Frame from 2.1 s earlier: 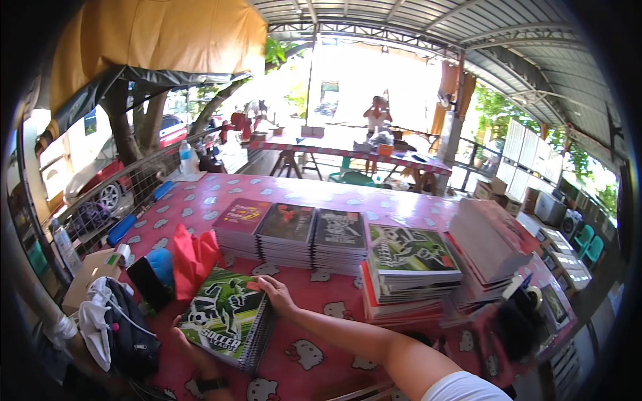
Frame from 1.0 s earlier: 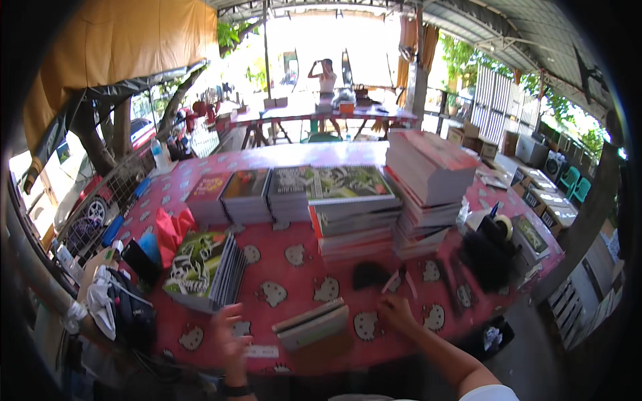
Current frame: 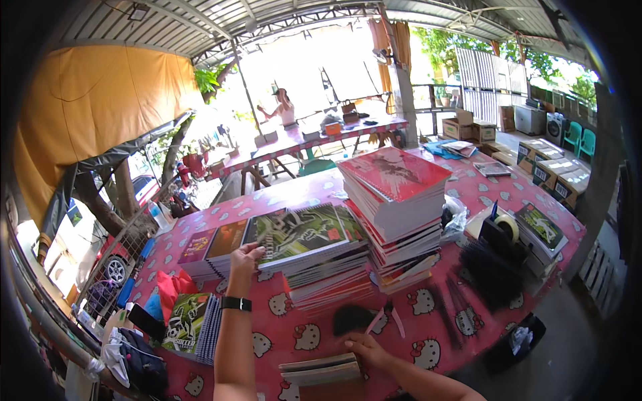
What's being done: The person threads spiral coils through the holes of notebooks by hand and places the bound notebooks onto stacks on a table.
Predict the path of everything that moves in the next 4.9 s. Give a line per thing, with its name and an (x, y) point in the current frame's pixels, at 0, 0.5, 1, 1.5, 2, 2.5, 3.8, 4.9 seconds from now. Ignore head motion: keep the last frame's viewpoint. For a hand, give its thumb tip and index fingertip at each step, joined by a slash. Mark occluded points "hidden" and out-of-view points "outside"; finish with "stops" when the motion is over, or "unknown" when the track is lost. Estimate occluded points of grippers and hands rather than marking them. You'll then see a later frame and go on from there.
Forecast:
green soccer notebook: (304, 233) (301, 323) (344, 358) (350, 360) (350, 360) (307, 363) (294, 361) (294, 358)
wooden notebook holder: (324, 377) (281, 375) stops
black spiral coil: hidden hidden hidden (424, 322) (424, 322) (424, 322) (449, 308) (417, 326)
left hand: (263, 249)/(263, 249) (257, 340)/(246, 333) (277, 370)/(270, 363) (282, 373)/(276, 366) (287, 370)/(287, 358) (274, 351)/(273, 348) (262, 350)/(265, 353) (365, 373)/(351, 354)
right hand: (345, 342)/(337, 343) (350, 337)/(348, 314) (380, 351)/(378, 345) (377, 354)/(377, 351) (376, 366)/(376, 353) (347, 349)/(343, 346) (448, 308)/(456, 299) (418, 329)/(413, 309)

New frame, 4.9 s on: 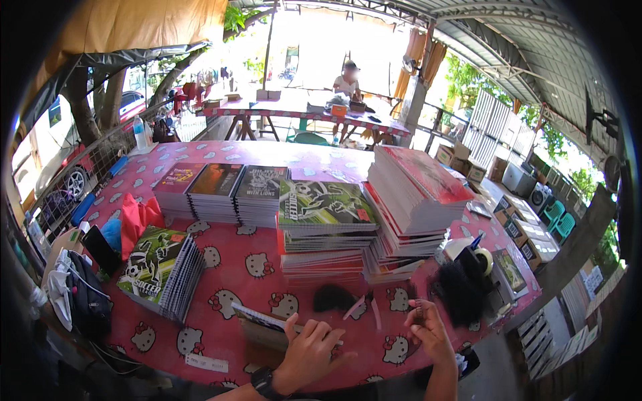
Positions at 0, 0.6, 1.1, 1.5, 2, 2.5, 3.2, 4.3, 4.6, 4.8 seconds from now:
green soccer notebook: (276, 327) (278, 325) (276, 324) (274, 326) (271, 326) (270, 326) (272, 323) (280, 326) (291, 334) (292, 333)
black rubber pad: (333, 298) (333, 298) (333, 298) (333, 298) (327, 307) (363, 330) (365, 340) (355, 330) (336, 336) (333, 324)
black spiral coil: (415, 319) (368, 338) (360, 338) (347, 344) (362, 349) (367, 354) (391, 341) (361, 348) (344, 353) (336, 343)
left hand: (352, 355)/(342, 333) (330, 342)/(337, 334) (331, 340)/(332, 336) (332, 352)/(336, 340) (339, 343)/(338, 338) (338, 350)/(330, 346) (333, 344)/(334, 341) (317, 343)/(308, 332) (302, 341)/(290, 330) (303, 339)/(292, 327)
right hand: (414, 322)/(412, 303) (358, 344)/(351, 326) (351, 342)/(346, 332) (349, 342)/(341, 323) (338, 307)/(337, 293) (371, 337)/(372, 319) (364, 358)/(359, 331) (381, 331)/(348, 325) (349, 347)/(328, 336) (358, 336)/(338, 324)

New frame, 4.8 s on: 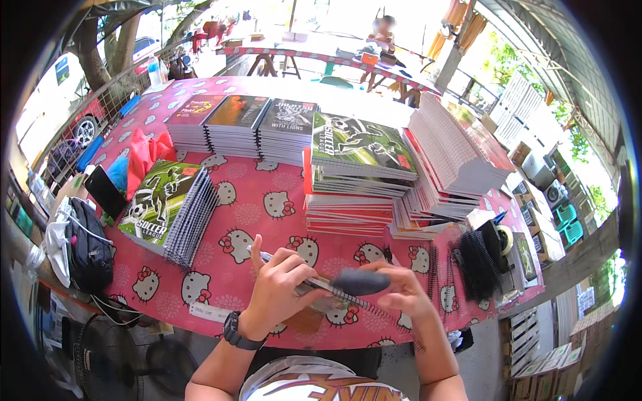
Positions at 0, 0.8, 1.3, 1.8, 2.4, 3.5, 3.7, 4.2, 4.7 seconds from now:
green soccer notebook: (311, 286) (307, 288) (302, 281) (300, 288) (298, 287) (300, 291) (300, 288) (300, 293) (330, 300)
black rubber pad: (361, 281) (365, 295) (341, 284) (331, 266) (328, 262) (330, 248) (324, 241) (303, 247) (342, 271)
black spiral coil: (362, 303) (375, 313) (367, 307) (344, 297) (335, 293) (327, 292) (326, 286) (319, 286) (341, 286)
left hand: (322, 293)/(312, 278) (321, 293)/(310, 279) (313, 286)/(302, 269) (310, 289)/(300, 254) (273, 259)/(255, 230) (282, 259)/(270, 231) (280, 257)/(270, 230) (276, 258)/(269, 231) (314, 265)/(317, 248)
right hand: (387, 297)/(364, 281) (374, 288)/(369, 280) (356, 284)/(344, 279) (346, 273)/(336, 265) (334, 277)/(323, 262) (340, 253)/(316, 246) (314, 251)/(310, 243) (302, 251)/(292, 244) (325, 289)/(325, 263)

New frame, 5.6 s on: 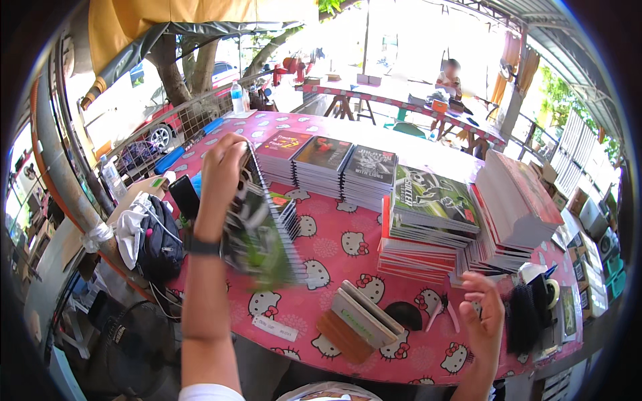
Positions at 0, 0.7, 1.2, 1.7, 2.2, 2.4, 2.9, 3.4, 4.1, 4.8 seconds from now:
green soccer notebook: (257, 226) (239, 215) (250, 217) stops
green soccer notebook: (433, 197) (433, 197) (440, 192) (408, 290) (397, 290) (381, 295) (377, 306) (397, 315) (382, 302) (387, 297)
wooden notebook holder: (357, 322) (360, 320) (343, 321) stops
black spiral coil: (277, 216) (262, 234) (269, 231) hidden hidden hidden hidden hidden hidden hidden
black spiral coil: (478, 325) (478, 325) (478, 325) (478, 325) (478, 325) (478, 325) (478, 325) (474, 321) (447, 329) (437, 328)
left hand: (240, 141)/(249, 149) (313, 205)/(308, 196) (382, 186)/(375, 184) (323, 258)/(323, 248) (321, 265)/(320, 258) (304, 271)/(303, 260) (321, 272)/(318, 262) (331, 265)/(327, 253) (415, 334)/(416, 311) (406, 326)/(414, 321)
right hand: (462, 305)/(470, 278) (380, 334)/(379, 306) (418, 325)/(423, 311) (398, 326)/(403, 304) (403, 320)/(411, 306) (395, 326)/(402, 312) (406, 338)/(409, 329) (470, 321)/(478, 320) (444, 339)/(444, 318) (430, 335)/(431, 324)

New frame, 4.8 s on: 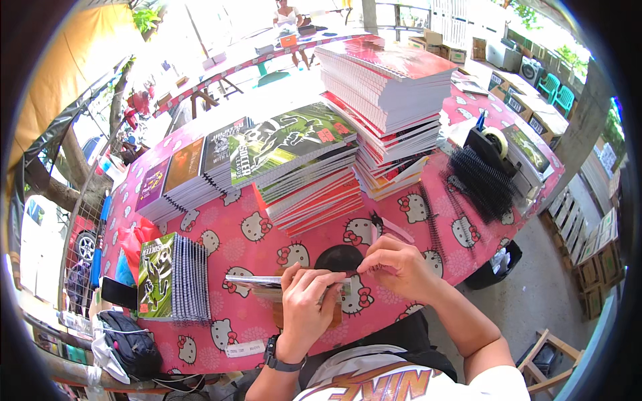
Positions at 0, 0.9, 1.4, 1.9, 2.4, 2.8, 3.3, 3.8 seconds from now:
pink-handled pliers: (383, 228) (383, 228) (383, 228) (383, 228) (374, 234) (386, 229) (385, 231) (371, 210)
black spiral coil: (369, 270) (363, 277) (382, 294) (384, 291) (389, 295) (393, 292) (396, 288) (401, 290)
left hand: (339, 285)/(341, 277) (349, 285)/(353, 275) (352, 284)/(345, 278) (349, 287)/(347, 278) (353, 287)/(348, 283) (340, 292)/(339, 284) (334, 293)/(334, 286) (333, 295)/(334, 288)
right hand: (373, 276)/(361, 268) (364, 281)/(360, 273) (352, 260)/(343, 235) (361, 274)/(349, 250) (348, 218)/(347, 210) (337, 235)/(335, 229) (345, 230)/(350, 224) (361, 208)/(373, 204)

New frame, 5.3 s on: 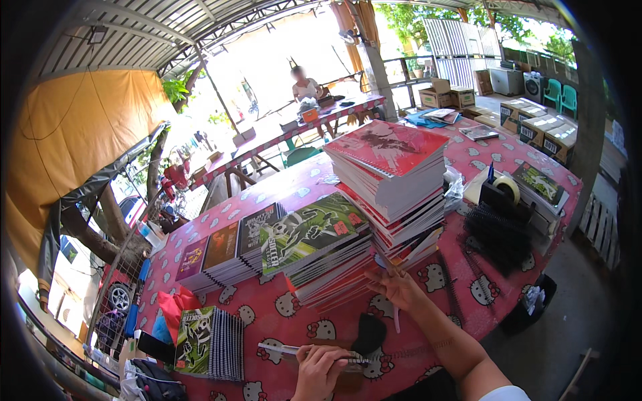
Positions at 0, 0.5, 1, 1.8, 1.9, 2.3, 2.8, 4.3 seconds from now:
pink-handled pliers: (391, 289) (391, 286) (391, 286) (392, 285) (392, 284) (392, 284) (391, 284) (393, 312)
right hand: (386, 278)/(394, 276) (391, 275)/(381, 259) (389, 274)/(383, 261) (386, 290)/(376, 255) unknown

